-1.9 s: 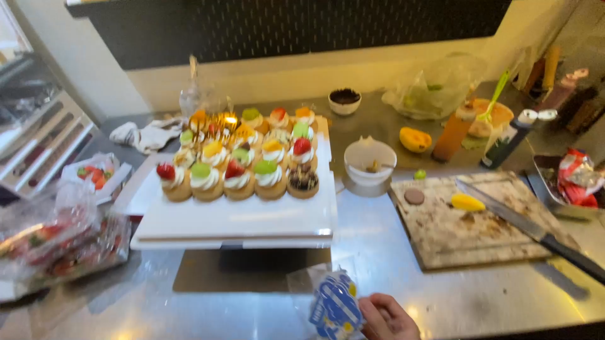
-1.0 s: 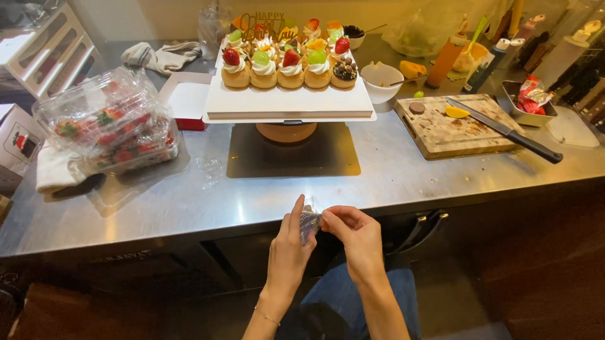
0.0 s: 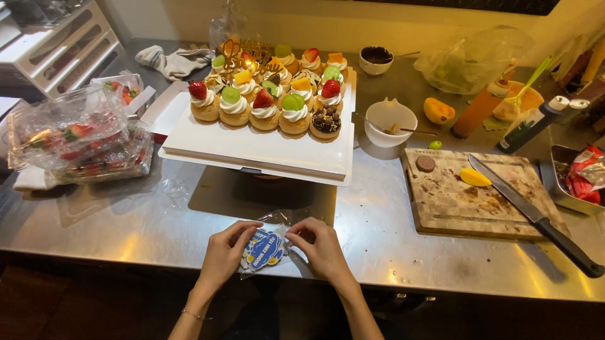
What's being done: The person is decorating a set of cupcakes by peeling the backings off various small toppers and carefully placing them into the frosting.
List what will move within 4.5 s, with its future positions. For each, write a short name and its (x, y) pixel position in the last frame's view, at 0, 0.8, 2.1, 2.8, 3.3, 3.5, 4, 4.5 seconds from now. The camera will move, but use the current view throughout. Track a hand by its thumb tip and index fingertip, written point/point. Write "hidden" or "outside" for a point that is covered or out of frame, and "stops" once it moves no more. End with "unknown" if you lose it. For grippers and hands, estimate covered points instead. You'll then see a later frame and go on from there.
clear plastic topper bag: (267, 244) (249, 247) (200, 207) (167, 204) (199, 201) (196, 201) (190, 202) (158, 206)
blue oval text topper: (264, 250) (241, 259) (283, 222) (219, 230) (224, 225) (224, 225) (224, 225) (244, 218)
left hand: (255, 232)/(262, 229) (242, 224)/(247, 225) (207, 224)/(214, 213) (187, 225)/(192, 218) (191, 227)/(199, 213) (207, 226)/(207, 212) (194, 221)/(204, 212) (141, 222)/(143, 217)
right hand: (289, 232)/(290, 229) (255, 254)/(261, 236) (305, 226)/(308, 220) (245, 238)/(256, 222) (370, 243)/(407, 221) (319, 338)/(336, 300) (257, 305)/(251, 291) (238, 226)/(263, 203)

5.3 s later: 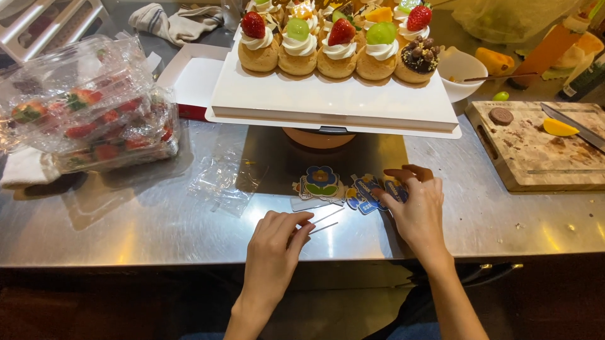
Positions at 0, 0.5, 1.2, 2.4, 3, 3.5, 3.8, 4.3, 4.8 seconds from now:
boy topper with white cap and striped shirt: hidden hidden (309, 198) (316, 187) stops
blue flower topper: (320, 181) (320, 181) (296, 160) (289, 174) stops
white adhesive backing strip: (307, 203) (307, 203) (307, 203) (307, 203) (347, 254) (401, 195) (389, 208) (412, 198) (422, 270)
blue oval text topper: (397, 192) (407, 200) stops
rectangular text sign topper: hidden hidden (324, 181) (342, 171) stops
thin white topper stick: (323, 228) (401, 224) (434, 242) hidden (349, 273) (440, 214) (421, 233) (421, 240) (406, 263)
left hand: (311, 229)/(311, 216) (330, 212)/(330, 192) (287, 173)/(293, 169) (297, 201)/(302, 196) (318, 208)/(307, 205) (312, 213)/(317, 210) (307, 220)/(309, 223) (337, 229)/(340, 225) (348, 254)/(352, 252)
right hand: (376, 191)/(386, 173) (407, 205)/(389, 200) (437, 254)/(421, 231) (349, 189)/(351, 176) (329, 261)/(331, 249) (407, 181)/(400, 174) (388, 209)/(389, 199) (386, 214)/(383, 210) (368, 246)/(361, 231)

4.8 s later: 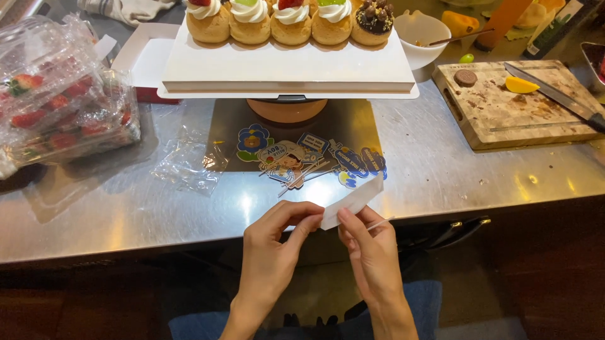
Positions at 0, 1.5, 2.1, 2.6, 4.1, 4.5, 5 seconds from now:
boy topper with white cap and striped shirt: (287, 161) (287, 161) (287, 161) (283, 161) (293, 223) (322, 282) (313, 223)
white adhesive backing strip: (352, 202) (355, 220) (368, 171) (354, 172) stops
thin white topper stick: (378, 224) (384, 236) (394, 187) hidden (287, 248) (298, 295) (305, 254)
left hand: (319, 218)/(323, 216) (328, 228)/(331, 222) (278, 193)/(278, 148) (269, 165)/(298, 153) (288, 241)/(253, 192) (308, 292)/(307, 237) (315, 241)/(307, 231)
right hand: (340, 211)/(334, 199) (336, 222)/(348, 231) (359, 184)/(388, 161) (360, 199)/(359, 168) (348, 219)/(324, 194) (316, 232)/(311, 224) (323, 225)/(348, 181)

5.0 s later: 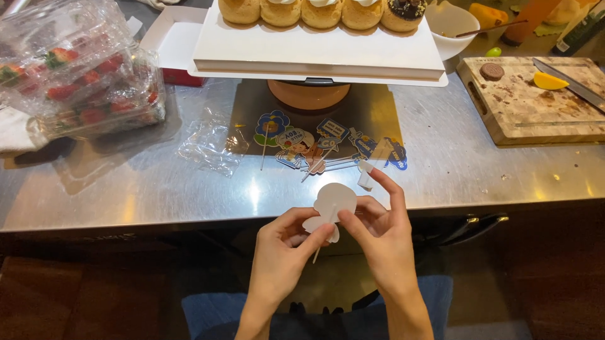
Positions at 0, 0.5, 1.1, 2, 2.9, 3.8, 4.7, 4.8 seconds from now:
boy topper with white cap and striped shirt: (331, 211) (336, 221) (338, 225) (321, 208) (315, 205) (314, 203) (312, 219) (313, 221)
thin white topper stick: (321, 241) (328, 255) (332, 260) (323, 228) (318, 223) (312, 217) (311, 242) (309, 243)
left hand: (331, 228)/(324, 219) (339, 241)/(335, 233) (340, 241)/(341, 241) (329, 224)/(328, 212) (322, 221)/(320, 206) (319, 221)/(315, 209) (309, 225)/(312, 231) (310, 227)/(312, 230)
right hand: (341, 212)/(368, 171) (332, 217)/(361, 171) (337, 217)/(361, 171) (333, 215)/(336, 215) (339, 213)/(343, 211) (318, 211)/(322, 208) (315, 224)/(313, 223) (314, 224)/(313, 225)

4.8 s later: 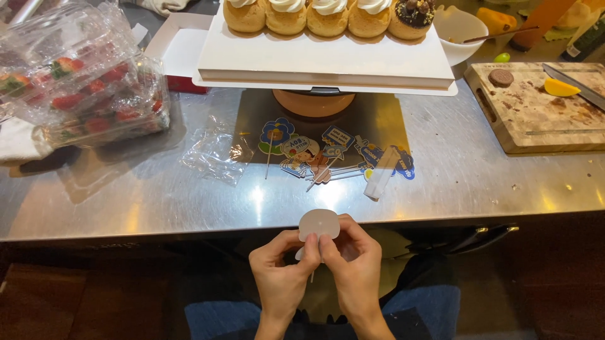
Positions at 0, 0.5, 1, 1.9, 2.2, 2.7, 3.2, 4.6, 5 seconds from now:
boy topper with white cap and striped shirt: (319, 232) (242, 205) (165, 184) (160, 188) stops
white adhesive backing strip: (382, 173) (382, 173) (381, 174) (386, 219) (377, 226) (391, 179) (409, 183) stops
thin white topper stick: (315, 255) (234, 231) (158, 208) (145, 218) stops
thin white topper stick: (268, 158) (268, 158) (268, 158) (268, 158) (268, 158) (268, 158) (268, 158) (380, 208) (409, 201)
left hand: (316, 238)/(318, 240) (239, 217)/(239, 218) (179, 182)/(153, 171) (347, 219)/(343, 209) (338, 231)/(342, 227) (299, 214)/(282, 214) (319, 263)/(289, 235) (321, 186)/(316, 177) (313, 178)/(308, 173)
right hand: (320, 235)/(318, 236) (374, 211)/(346, 195) (377, 188)/(384, 195) (353, 213)/(343, 220) (347, 230)/(336, 230) (383, 177)/(449, 142) (330, 251)/(329, 256) (381, 205)/(409, 179) (408, 197)/(436, 179)

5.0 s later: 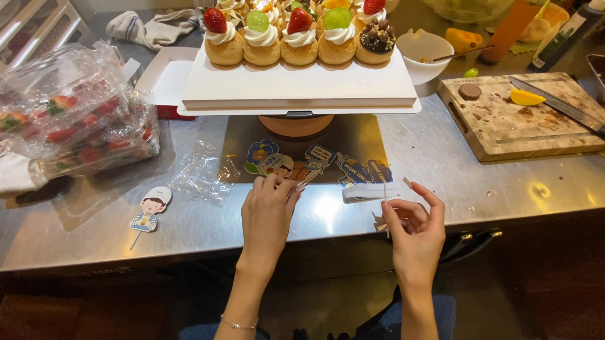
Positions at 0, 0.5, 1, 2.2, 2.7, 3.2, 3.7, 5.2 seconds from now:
blue cloud-shaped text topper: (356, 173) (349, 180) (330, 195) (297, 202) stops
small blue signpost topper: (342, 162) (342, 162) (342, 162) (342, 213) (328, 185) (331, 192) (311, 188) (331, 197)
thin white topper stick: (387, 210) (377, 199) (385, 208) (388, 199) (349, 224) (337, 212) (317, 205) (329, 234)
left hand: (297, 192)/(292, 188) (341, 189)/(349, 185) (319, 201)/(323, 201) (340, 200)/(339, 194) (325, 181)/(319, 164) (340, 213)/(332, 195) (319, 201)/(318, 192) (332, 224)/(316, 196)
right hand: (385, 206)/(410, 187) (378, 203)/(400, 183) (382, 203)/(399, 183) (385, 201)/(405, 187) (345, 223)/(355, 194) (341, 217)/(353, 196) (326, 227)/(339, 198) (340, 216)/(339, 216)

